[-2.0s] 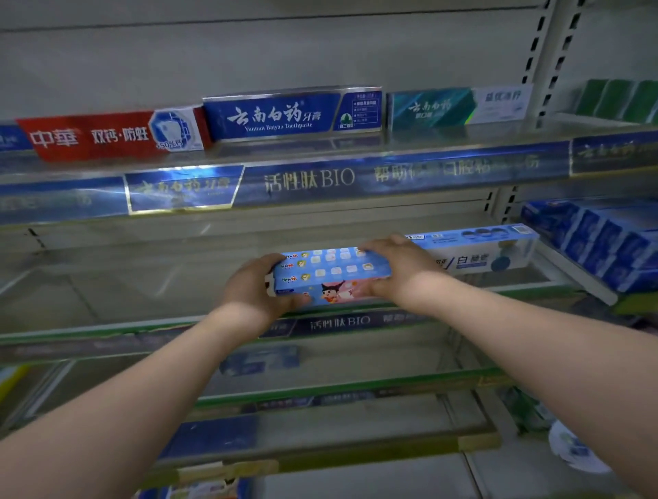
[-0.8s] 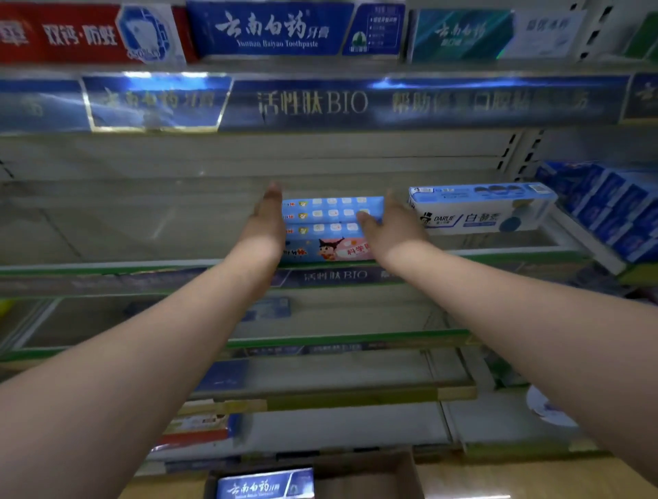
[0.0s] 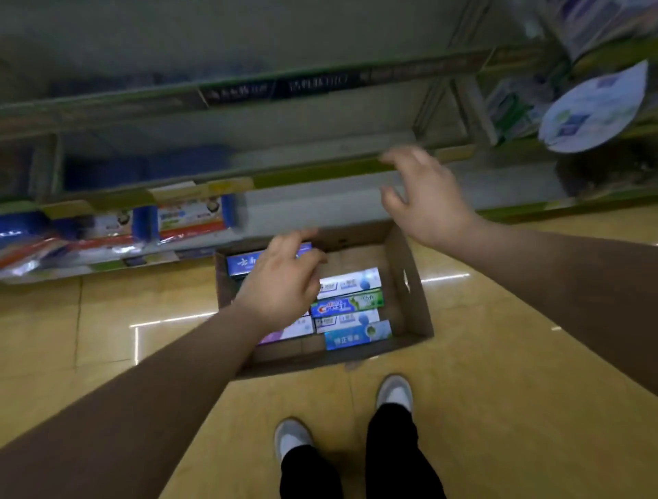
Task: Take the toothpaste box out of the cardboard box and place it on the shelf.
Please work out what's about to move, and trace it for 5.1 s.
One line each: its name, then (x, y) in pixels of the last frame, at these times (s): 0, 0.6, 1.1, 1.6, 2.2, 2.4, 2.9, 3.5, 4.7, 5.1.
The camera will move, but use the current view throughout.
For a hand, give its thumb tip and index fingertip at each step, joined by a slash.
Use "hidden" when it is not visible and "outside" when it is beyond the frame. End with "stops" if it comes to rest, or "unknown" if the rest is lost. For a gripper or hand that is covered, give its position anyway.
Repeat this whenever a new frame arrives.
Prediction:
blue herbal toothpaste box: (358, 334) (358, 334) (358, 334) (357, 335) (363, 334) (364, 334) (365, 277) (375, 201) (243, 139) (355, 12)
left hand: (313, 275)/(316, 265) (325, 345)/(325, 338) (332, 347)/(325, 348) (340, 334)/(338, 332) (337, 335)/(334, 332) (339, 335)/(336, 331) (336, 263)/(333, 253) (325, 199)/(320, 183) (159, 169)/(139, 133) (220, 21)/outside
right hand: (383, 184)/(383, 158) (389, 314)/(390, 312) (386, 334)/(392, 321) (374, 336)/(375, 320) (374, 338)/(376, 320) (378, 336)/(382, 326) (388, 289)/(382, 275) (425, 179)/(415, 187) (302, 89)/(295, 106) outside

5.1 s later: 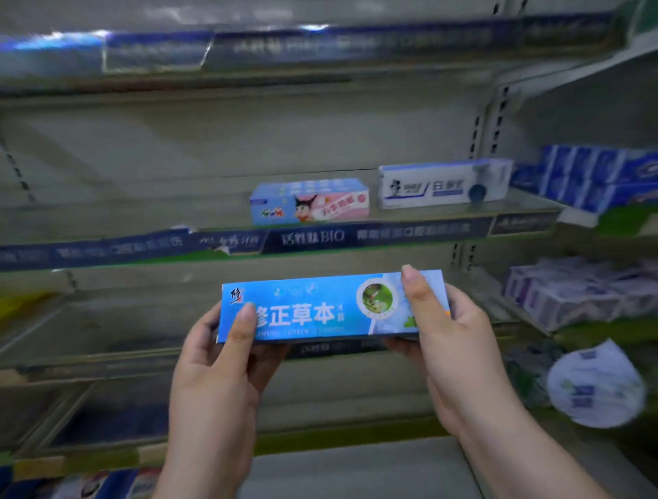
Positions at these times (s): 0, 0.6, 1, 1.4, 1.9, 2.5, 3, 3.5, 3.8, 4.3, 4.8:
blue herbal toothpaste box: (333, 308) outside hidden hidden hidden hidden hidden hidden hidden hidden hidden
left hand: (243, 311)/(243, 297) outside/(361, 15) unknown
right hand: (403, 269)/(390, 282) outside unknown

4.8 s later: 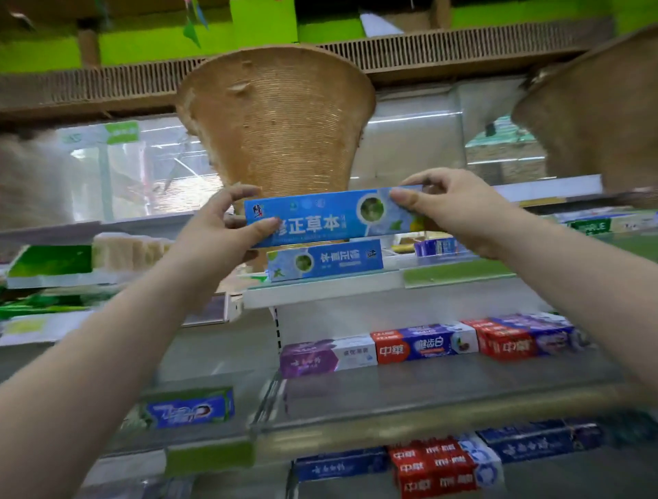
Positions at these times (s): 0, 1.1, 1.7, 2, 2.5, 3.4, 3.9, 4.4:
blue herbal toothpaste box: (334, 216) (327, 261) (328, 261) (327, 260) (330, 259) (332, 259) (328, 263) (328, 263)
left hand: (278, 220)/(268, 192) (284, 261)/(281, 252) (301, 253)/(294, 263) (296, 270)/(286, 258) (304, 265)/(290, 265) (283, 227)/(277, 236) (372, 331)/(360, 298) outside/(479, 473)
right hand: (386, 193)/(393, 191) (363, 242)/(374, 244) (351, 210)/(352, 230) (362, 209)/(363, 233) (372, 208)/(377, 235) (374, 207)/(375, 230) (367, 252)/(372, 267) (495, 419)/(489, 428)

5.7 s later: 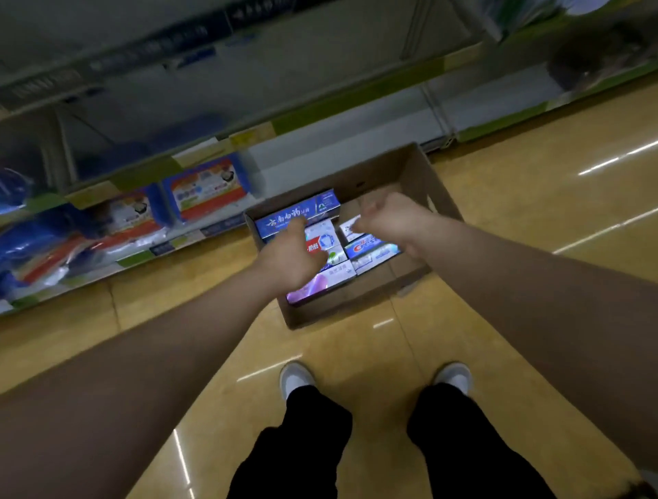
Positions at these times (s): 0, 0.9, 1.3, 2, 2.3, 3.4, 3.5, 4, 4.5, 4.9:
white Darlie toothpaste box: (375, 258) (375, 258) (375, 258) (375, 258) (378, 255) (384, 254) (387, 247) (387, 222) (384, 237) (367, 217)
white Darlie toothpaste box: (353, 227) (353, 227) (353, 227) (353, 227) (353, 227) (353, 227) (353, 227) (353, 227) (353, 227) (368, 220)
left hand: (324, 249)/(303, 217) (364, 257)/(358, 240) (359, 254)/(356, 237) (356, 247)/(349, 231) (357, 246)/(348, 232) (354, 248)/(348, 233) (349, 245)/(347, 232) (346, 215)/(348, 217) (363, 228)/(354, 244) (346, 217)/(340, 220)
right hand: (354, 225)/(363, 226) (391, 218)/(382, 211) (394, 221)/(390, 212) (410, 233)/(409, 233) (396, 247)/(400, 238) (395, 246)/(397, 240) (401, 240)/(400, 233) (409, 215)/(405, 221) (402, 228)/(401, 233) (393, 191)/(387, 198)

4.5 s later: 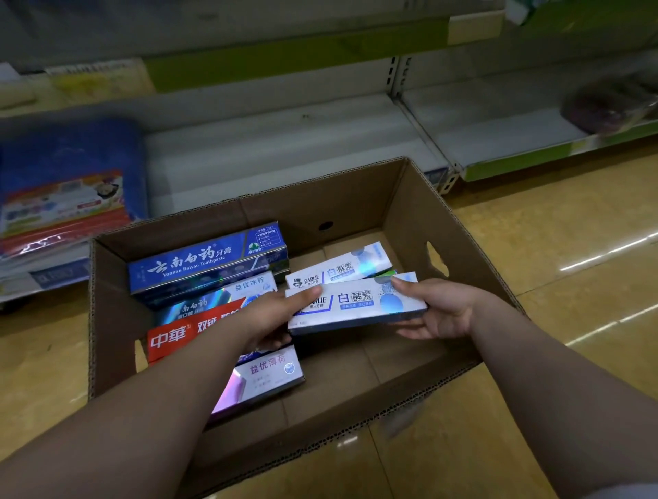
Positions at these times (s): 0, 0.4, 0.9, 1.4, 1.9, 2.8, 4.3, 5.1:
white Darlie toothpaste box: (356, 302) (325, 264) (286, 267) (274, 267) (226, 259) (256, 271) (257, 320) (259, 324)
white Darlie toothpaste box: (339, 268) (351, 266) (362, 265) (354, 269) (329, 277) (307, 184) (265, 295) (267, 298)
white Darlie toothpaste box: hidden hidden hidden hidden hidden (332, 276) (347, 275) (340, 274)
left hand: (318, 284)/(304, 313) (286, 260)/(280, 269) (227, 251)/(240, 267) (212, 249)/(231, 268) (161, 246)/(177, 266) (203, 243)/(221, 258) (219, 292)/(223, 289) (221, 296)/(226, 293)
right hand: (388, 287)/(387, 298) (371, 219)/(362, 234) (381, 241)/(390, 247) (364, 265)/(385, 268) (348, 284)/(363, 238) (320, 205)/(333, 168) (360, 268)/(374, 270) (347, 252)/(364, 251)

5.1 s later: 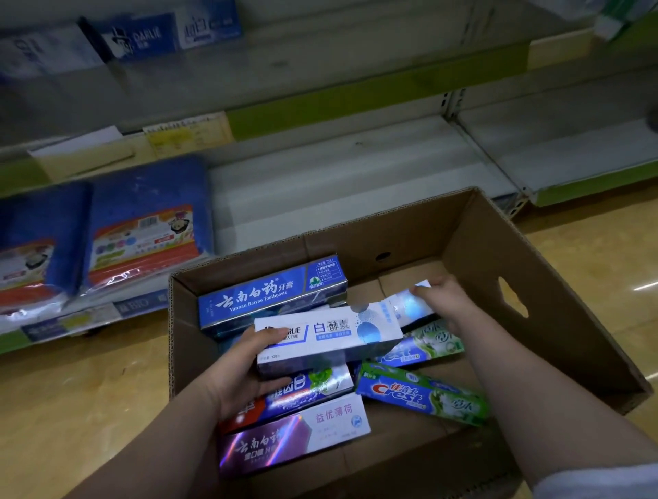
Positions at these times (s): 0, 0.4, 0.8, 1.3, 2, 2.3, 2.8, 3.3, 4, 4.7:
white Darlie toothpaste box: (324, 365) (330, 359) (327, 360) (328, 363) (319, 366) (326, 318) (337, 210) hidden hidden hidden
white Darlie toothpaste box: (329, 335) (331, 330) (324, 344) (328, 347) (319, 354) (326, 308) (337, 198) hidden hidden hidden
white Darlie toothpaste box: (401, 309) (419, 254) (333, 304) (327, 313) (316, 323) (322, 279) (335, 127) hidden hidden hidden
left hand: (288, 336)/(289, 329) (290, 324)/(291, 322) (276, 317)/(289, 326) (246, 297)/(277, 322) (262, 290)/(292, 311) (263, 259)/(282, 277) (218, 74)/(232, 102) unknown
right hand: (409, 286)/(425, 284) (432, 210)/(453, 222) (377, 260)/(378, 278) (371, 280)/(367, 293) (352, 294)/(350, 312) (368, 245)/(361, 252) (434, 82)/(393, 110) unknown

